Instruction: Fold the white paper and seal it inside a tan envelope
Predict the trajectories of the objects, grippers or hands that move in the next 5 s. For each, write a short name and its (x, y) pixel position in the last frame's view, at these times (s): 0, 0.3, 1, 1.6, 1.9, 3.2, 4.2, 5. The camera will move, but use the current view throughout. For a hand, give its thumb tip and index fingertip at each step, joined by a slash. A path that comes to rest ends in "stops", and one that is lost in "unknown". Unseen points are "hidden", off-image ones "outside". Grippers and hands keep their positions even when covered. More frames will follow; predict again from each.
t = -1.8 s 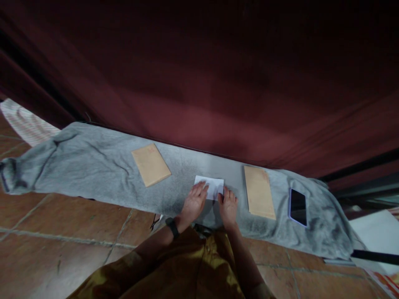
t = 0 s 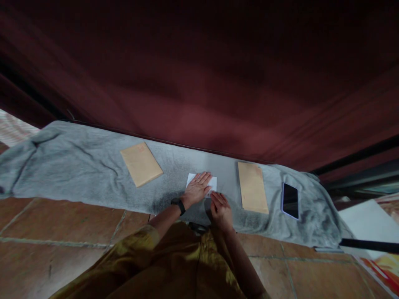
left hand: (209, 187)/(212, 177) (199, 188)/(200, 177) (205, 194)/(208, 184) (196, 194)/(196, 182) (203, 195)/(205, 184) (197, 177)/(197, 167) (192, 188)/(193, 182) (196, 189)/(188, 175)
right hand: (213, 202)/(209, 195) (210, 200)/(209, 189) (211, 191)/(211, 180) (212, 196)/(214, 182) (215, 194)/(215, 182) (217, 191)/(214, 183) (217, 194)/(214, 184) (215, 189)/(214, 183)

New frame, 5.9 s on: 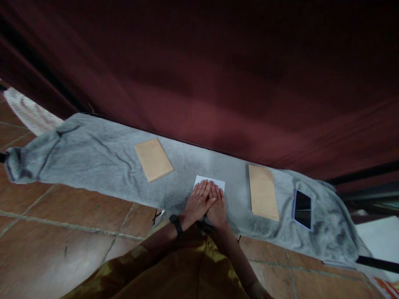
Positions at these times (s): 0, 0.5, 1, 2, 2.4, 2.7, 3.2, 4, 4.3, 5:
left hand: (214, 199)/(211, 185) (207, 197)/(203, 181) (201, 196)/(204, 183) (203, 193)/(200, 179) (221, 199)/(218, 184) (210, 192)/(206, 178) (203, 190)/(205, 178) (205, 193)/(202, 179) (200, 200)/(199, 187) (209, 216)/(207, 197)
right hand: (208, 200)/(208, 185) (219, 196)/(221, 184) (204, 193)/(204, 183) (219, 197)/(222, 186) (220, 198)/(222, 185) (219, 197)/(222, 185) (206, 196)/(208, 186) (220, 193)/(223, 182) stops

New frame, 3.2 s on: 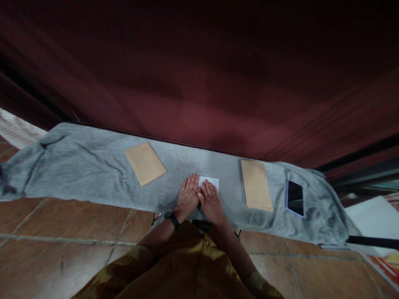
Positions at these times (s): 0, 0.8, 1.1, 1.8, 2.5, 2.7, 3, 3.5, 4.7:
left hand: (197, 190)/(199, 177) (199, 192)/(195, 178) (194, 200)/(193, 186) (204, 214)/(201, 196) (199, 213)/(198, 197) (204, 208)/(202, 193) (217, 200)/(214, 186) (200, 191)/(197, 178) (203, 194)/(204, 184)
right hand: (201, 195)/(201, 185) (214, 191)/(216, 180) (214, 191)/(216, 180) (214, 190)/(216, 179) (209, 207)/(211, 192) (211, 207)/(212, 192) (212, 207)/(209, 195) (211, 207)/(212, 193) (211, 192)/(212, 181)

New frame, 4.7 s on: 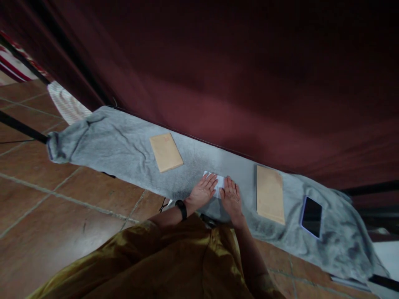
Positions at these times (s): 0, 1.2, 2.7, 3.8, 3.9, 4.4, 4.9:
white paper: (217, 185) (216, 186) (225, 185) (225, 185) (225, 185) (225, 185) (222, 187)
tan envelope: (166, 152) (166, 152) (184, 168) (195, 185) (195, 185) (200, 190) (184, 179)
left hand: (215, 191)/(217, 181) (206, 182)/(209, 172) (192, 190)/(196, 188) (201, 199)/(211, 178) (202, 199)/(213, 179) (195, 202)/(208, 181) (182, 190)/(188, 168)
right hand: (223, 191)/(225, 180) (226, 191)/(230, 181) (200, 182)/(196, 181) (226, 193)/(223, 188) (219, 192)/(215, 190) (220, 191)/(215, 190) (228, 193)/(238, 193)

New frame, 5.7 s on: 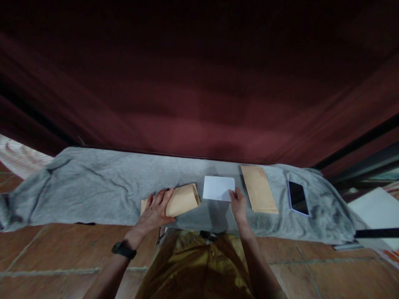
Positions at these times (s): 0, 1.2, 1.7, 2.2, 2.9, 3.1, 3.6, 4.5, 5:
white paper: (219, 189) (214, 196) (215, 196) hidden hidden hidden hidden hidden hidden
tan envelope: (173, 203) (188, 204) (189, 204) (192, 205) (204, 189) (205, 188) (203, 189) stops
left hand: (171, 217)/(171, 190) (187, 219)/(190, 190) (190, 220)/(193, 191) (191, 220)/(196, 193) (196, 203)/(187, 186) (201, 200)/(198, 197) (197, 200)/(198, 190) (212, 180)/(213, 171) (210, 197)/(213, 186)
right hand: (229, 191)/(228, 193) (214, 195)/(212, 199) (215, 195)/(214, 199) (212, 202)/(211, 204) (220, 198)/(219, 197) (215, 202)/(216, 199) (219, 203)/(219, 199) (211, 207)/(205, 199) (217, 205)/(211, 200)

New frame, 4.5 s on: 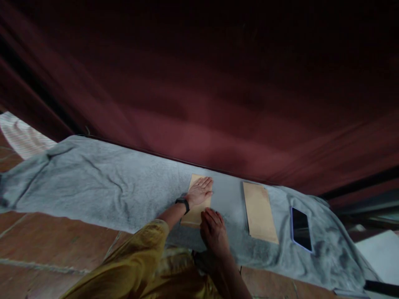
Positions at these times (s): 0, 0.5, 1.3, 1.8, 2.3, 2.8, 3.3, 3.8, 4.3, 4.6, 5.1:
left hand: (212, 193)/(214, 183) (207, 212)/(212, 200) (200, 236)/(208, 225) (198, 234)/(205, 229) (197, 235)/(203, 230) (197, 235)/(205, 229) (197, 232)/(203, 227) (194, 223)/(199, 220) (193, 223)/(201, 215) (206, 208)/(211, 199) (210, 197)/(214, 188)
right hand: (207, 224)/(201, 214) (213, 222)/(207, 215) (197, 189)/(195, 180) (192, 204)/(187, 194) (197, 226)/(191, 214) (204, 195)/(203, 185) (204, 205)/(203, 194) (210, 224)/(206, 213) (198, 240)/(196, 226) (195, 239)/(194, 225) (194, 239)/(194, 223)

